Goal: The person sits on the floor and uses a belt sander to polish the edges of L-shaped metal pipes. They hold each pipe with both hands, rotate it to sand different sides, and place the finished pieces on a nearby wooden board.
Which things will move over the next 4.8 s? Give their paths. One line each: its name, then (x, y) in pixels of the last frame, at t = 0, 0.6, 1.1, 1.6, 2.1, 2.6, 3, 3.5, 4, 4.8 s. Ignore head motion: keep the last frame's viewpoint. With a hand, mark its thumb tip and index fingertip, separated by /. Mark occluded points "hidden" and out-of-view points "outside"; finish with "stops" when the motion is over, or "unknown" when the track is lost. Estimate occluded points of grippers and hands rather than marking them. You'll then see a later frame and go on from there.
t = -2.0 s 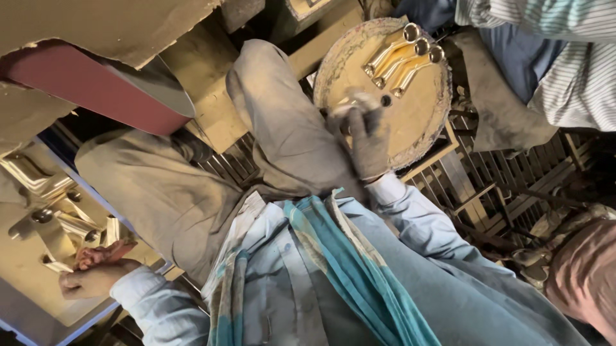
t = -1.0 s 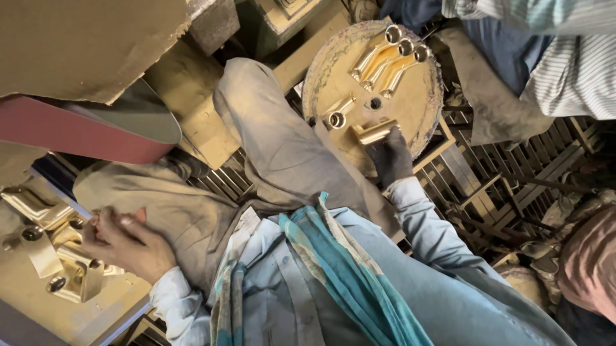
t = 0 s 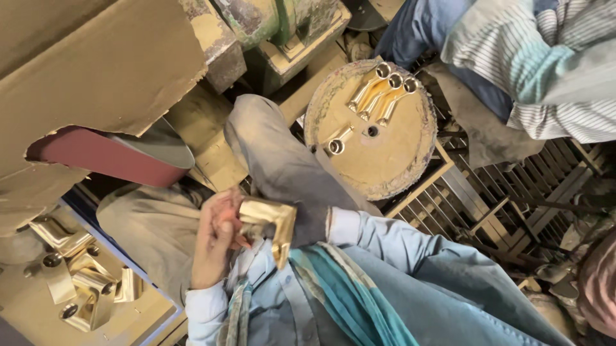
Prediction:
L-shaped brass pipe: (274, 217) (259, 214) (266, 197) (256, 181) (236, 189) (226, 178) (216, 166) (211, 156) (209, 167) (211, 158)
small red-orange rag: (231, 223) (239, 238) (154, 268) (143, 253) (192, 241) (200, 222) (202, 205) (207, 193) stops
left hand: (230, 220)/(229, 196) (234, 220)/(237, 210) (164, 256)/(144, 252) (162, 247)/(153, 234) (176, 231)/(179, 208) (182, 207)/(192, 197) (183, 188)/(192, 184) (189, 183)/(196, 185) (190, 182)/(196, 184) (195, 182)/(200, 184)
right hand: (269, 184)/(249, 201) (274, 234)/(261, 193) (274, 209)/(265, 188) (258, 197)/(257, 175) (251, 196)/(242, 178) (240, 178)/(227, 164) (231, 168)/(216, 155) (212, 169)/(212, 156) (193, 153)/(201, 164) (207, 166)/(201, 155)

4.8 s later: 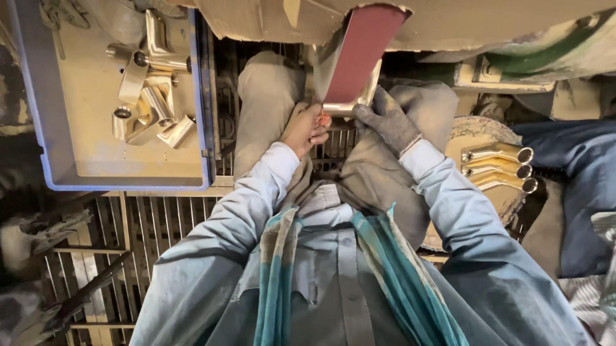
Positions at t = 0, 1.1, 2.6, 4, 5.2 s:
L-shaped brass pipe: (358, 104) (359, 100) (351, 102) (346, 107) (334, 114)
small red-orange rag: (322, 121) (323, 121) (316, 124) (313, 124) (309, 126)
left hand: (323, 107)/(324, 112) (321, 102)/(322, 106) (314, 103)/(316, 104) (310, 103)/(314, 100) (304, 104)/(309, 108)
right hand: (356, 109)/(355, 94) (358, 109)/(361, 98) (349, 115)/(355, 94) (344, 113)/(348, 91) (352, 95)/(345, 111)

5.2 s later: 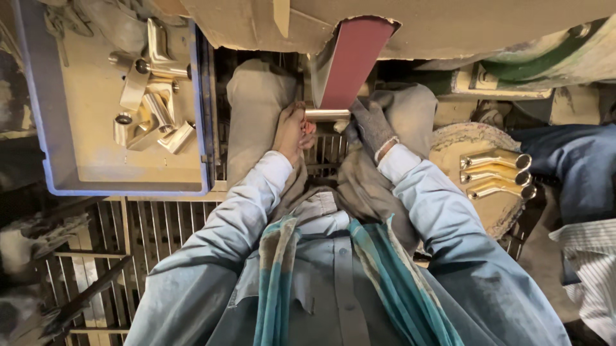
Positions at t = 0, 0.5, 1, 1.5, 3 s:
L-shaped brass pipe: (332, 115) (350, 106) (348, 107) (338, 113) (341, 111)
right hand: (349, 96)/(343, 112) (352, 122)/(356, 104) (348, 118)/(357, 99) (353, 96)/(342, 104) (355, 83)/(341, 97)

